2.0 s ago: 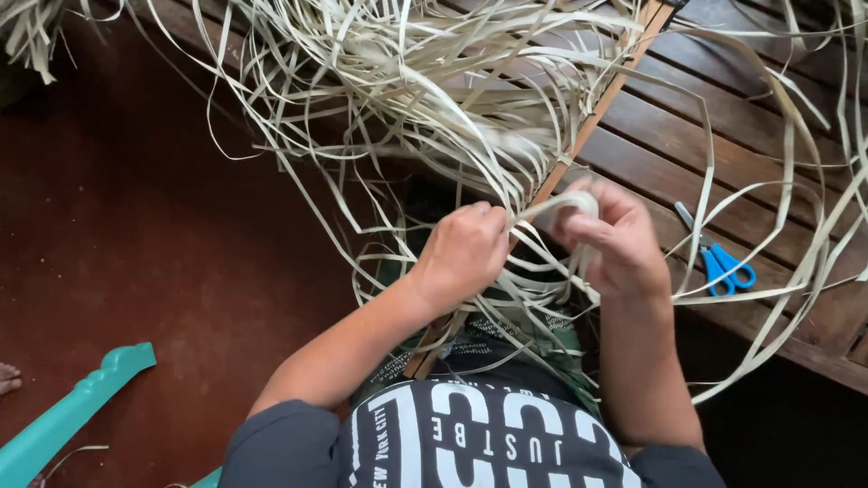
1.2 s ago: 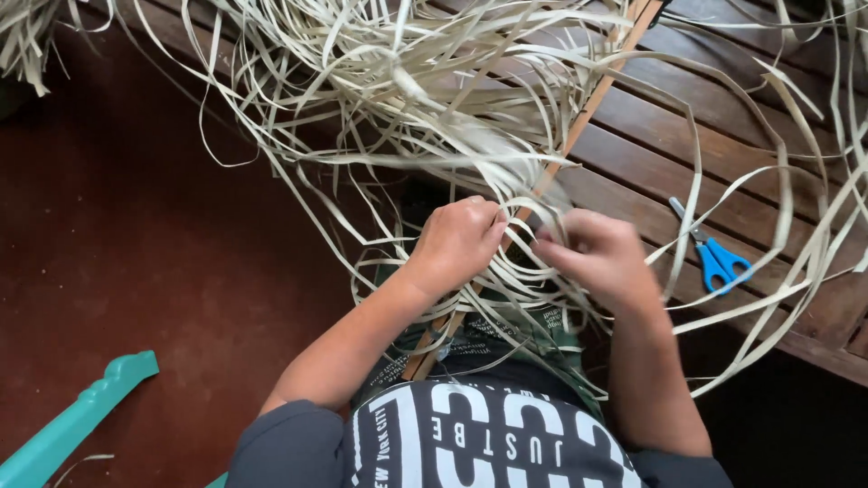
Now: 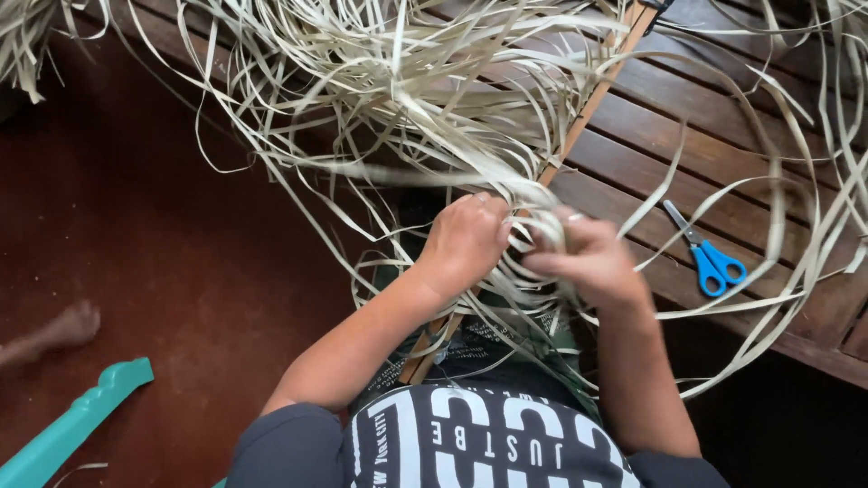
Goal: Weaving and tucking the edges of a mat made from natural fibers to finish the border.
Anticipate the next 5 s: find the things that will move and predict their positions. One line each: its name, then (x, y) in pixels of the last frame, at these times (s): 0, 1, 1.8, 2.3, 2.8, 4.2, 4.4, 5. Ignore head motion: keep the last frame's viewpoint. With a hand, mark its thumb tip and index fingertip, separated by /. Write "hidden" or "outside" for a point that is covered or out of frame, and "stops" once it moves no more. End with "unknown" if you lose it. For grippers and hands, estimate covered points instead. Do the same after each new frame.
pale fiber strips being woven: (468, 122) (466, 122) (472, 124) (481, 126) (477, 116) (442, 130) (445, 130) (453, 134)
long wooden clamp stick: (552, 169) (566, 153) (552, 171) (551, 177) (557, 165) (546, 178) stops
left hand: (505, 227)/(499, 224) (508, 221)/(512, 212) (508, 213)/(509, 225) (517, 212)/(513, 211) (531, 201)/(513, 207) (419, 209)/(425, 203) (473, 245)/(475, 238) (494, 262)/(475, 239)
right hand: (516, 270)/(530, 250) (520, 215)/(526, 202) (636, 226)/(686, 165) (670, 194)/(702, 232) (506, 254)/(548, 220) (515, 217)/(523, 161) (518, 235)/(510, 161) (506, 232)/(502, 162)

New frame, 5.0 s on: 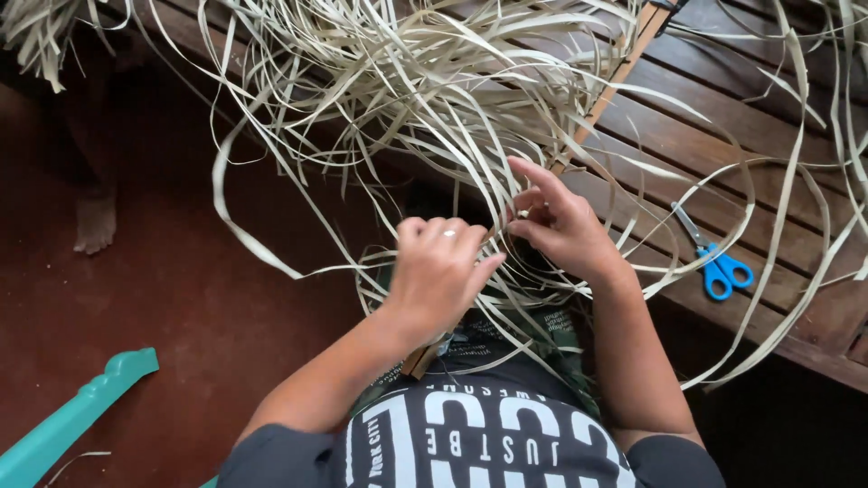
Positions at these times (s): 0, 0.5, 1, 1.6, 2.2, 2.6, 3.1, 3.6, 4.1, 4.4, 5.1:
pale fiber strips being woven: (464, 129) (473, 126) (475, 120) (477, 117) (455, 128) (455, 128) (465, 121) (468, 121) (475, 123) (468, 121) (459, 106)
long wooden clamp stick: (560, 165) (560, 165) (560, 165) (560, 165) (560, 165) (560, 165) (560, 165) (560, 165) (560, 165) (560, 165) (529, 148)
left hand: (501, 256)/(482, 233) (516, 243)/(483, 222) (518, 227)/(480, 223) (483, 201)/(473, 196) (507, 239)/(504, 222) (393, 184)/(407, 203) (494, 232)/(481, 239) (503, 235)/(488, 247) (507, 240)/(492, 252) (501, 239)/(485, 248) (483, 208)/(469, 217)
right hand: (513, 228)/(512, 158) (534, 219)/(536, 200) (523, 213)/(521, 203) (517, 219)/(518, 213) (515, 221)/(517, 213) (516, 220)/(515, 219) (545, 205)/(545, 201) (516, 247)/(527, 245) (536, 202)/(536, 220) (540, 194)/(536, 224) (503, 161)/(516, 162)

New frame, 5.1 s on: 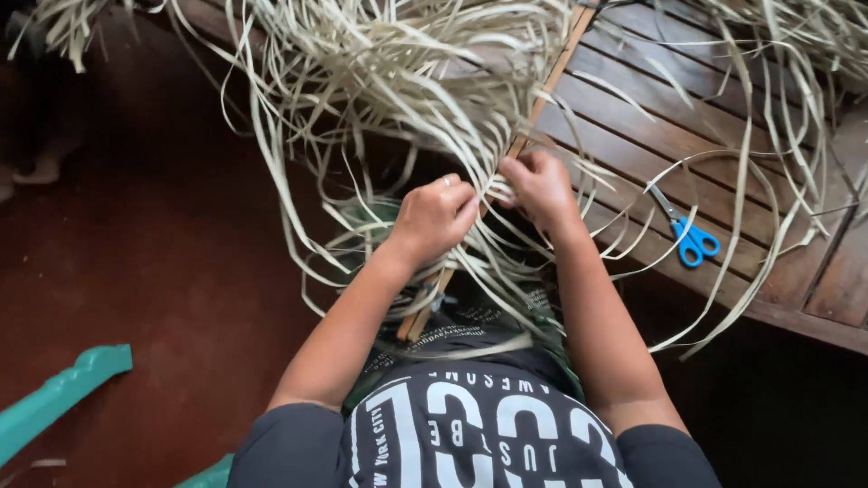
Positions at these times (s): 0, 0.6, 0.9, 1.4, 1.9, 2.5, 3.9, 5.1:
pale fiber strips being woven: (454, 108) (436, 101) (436, 101) (436, 101) (429, 124) (435, 158) (441, 163) (443, 165)
long wooden clamp stick: (519, 144) (507, 147) (507, 147) (507, 147) (510, 169) (506, 198) stops
left hand: (478, 199)/(464, 209) (247, 267)/(246, 269) (341, 351)/(341, 351) (370, 306)/(353, 315) (406, 344)/(388, 326) (446, 265)/(437, 258) (449, 254)/(446, 256) (454, 255)/(452, 259)
right hand: (493, 162)/(504, 165) (578, 284)/(561, 278) (580, 308)/(568, 298) (593, 283)/(581, 276) (526, 262)/(519, 255) (491, 248)/(486, 261) (479, 262)/(479, 261) (458, 272)/(457, 277)

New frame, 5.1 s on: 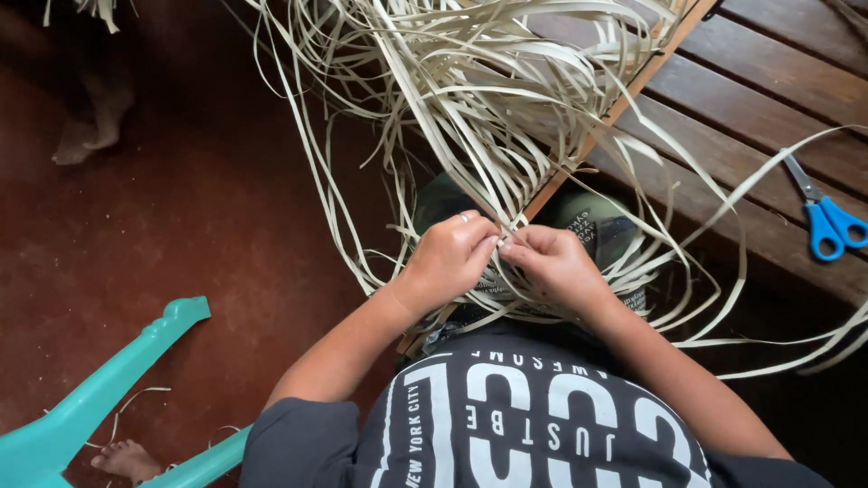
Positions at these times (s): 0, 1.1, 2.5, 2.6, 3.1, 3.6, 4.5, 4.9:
pale fiber strips being woven: (488, 136) (507, 132) (504, 130) (502, 130) (510, 130) (511, 128) (508, 129) (515, 123)
left hand: (500, 237)/(497, 241) (513, 232)/(497, 243) (500, 229)/(489, 230) (501, 226)/(498, 225) (515, 226)/(505, 230) (509, 227)/(508, 225) (524, 226)/(512, 222) (519, 220)/(512, 218)
right hand: (504, 255)/(502, 259) (511, 283)/(529, 278) (516, 250)/(520, 251) (514, 252)/(517, 250) (542, 213)/(561, 192) (534, 259)/(541, 255) (566, 224)/(584, 184) (537, 208)/(546, 204)

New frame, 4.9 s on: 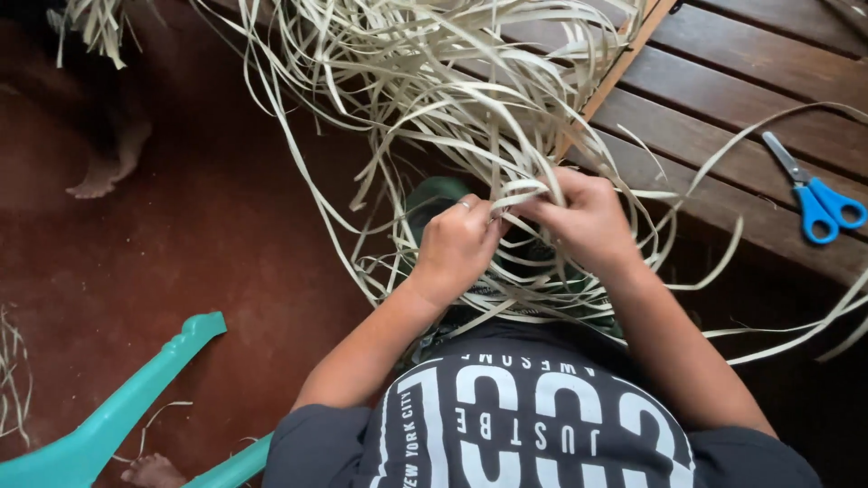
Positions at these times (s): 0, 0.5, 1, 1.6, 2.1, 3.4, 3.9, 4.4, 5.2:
left hand: (498, 220)/(491, 218) (500, 222)/(492, 211) (506, 219)/(495, 211) (502, 220)/(493, 215) (507, 218)/(496, 218) (502, 217)/(488, 217) (455, 158)/(459, 141) (504, 207)/(481, 191) (478, 230)/(474, 227)
right hand: (509, 207)/(518, 202) (537, 228)/(544, 221) (528, 222)/(542, 192) (531, 201)/(527, 181) (591, 215)/(622, 176) (663, 207)/(660, 209) (511, 277)/(524, 282) (514, 224)/(509, 213) (493, 214)/(504, 196)

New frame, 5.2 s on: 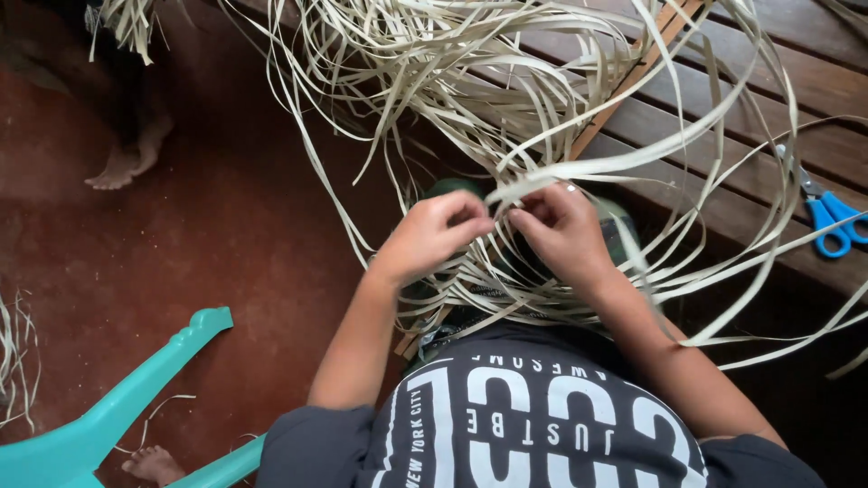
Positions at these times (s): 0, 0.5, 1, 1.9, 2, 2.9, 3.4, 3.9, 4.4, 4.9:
left hand: (493, 228)/(489, 226) (451, 249)/(454, 252) (365, 278)/(402, 253) (500, 269)/(476, 224) (479, 308)/(457, 275) (469, 232)/(482, 225) (485, 214)/(484, 209) (490, 276)/(481, 284) (482, 343)/(483, 335) (476, 281)/(475, 285)
right hand: (507, 215)/(518, 198) (500, 225)/(496, 179) (498, 224)/(502, 191) (521, 221)/(518, 212) (515, 223)/(509, 219) (501, 222)/(497, 228) (498, 222)/(499, 227) (490, 232)/(487, 229) (488, 274)/(479, 265) (534, 252)/(529, 255)

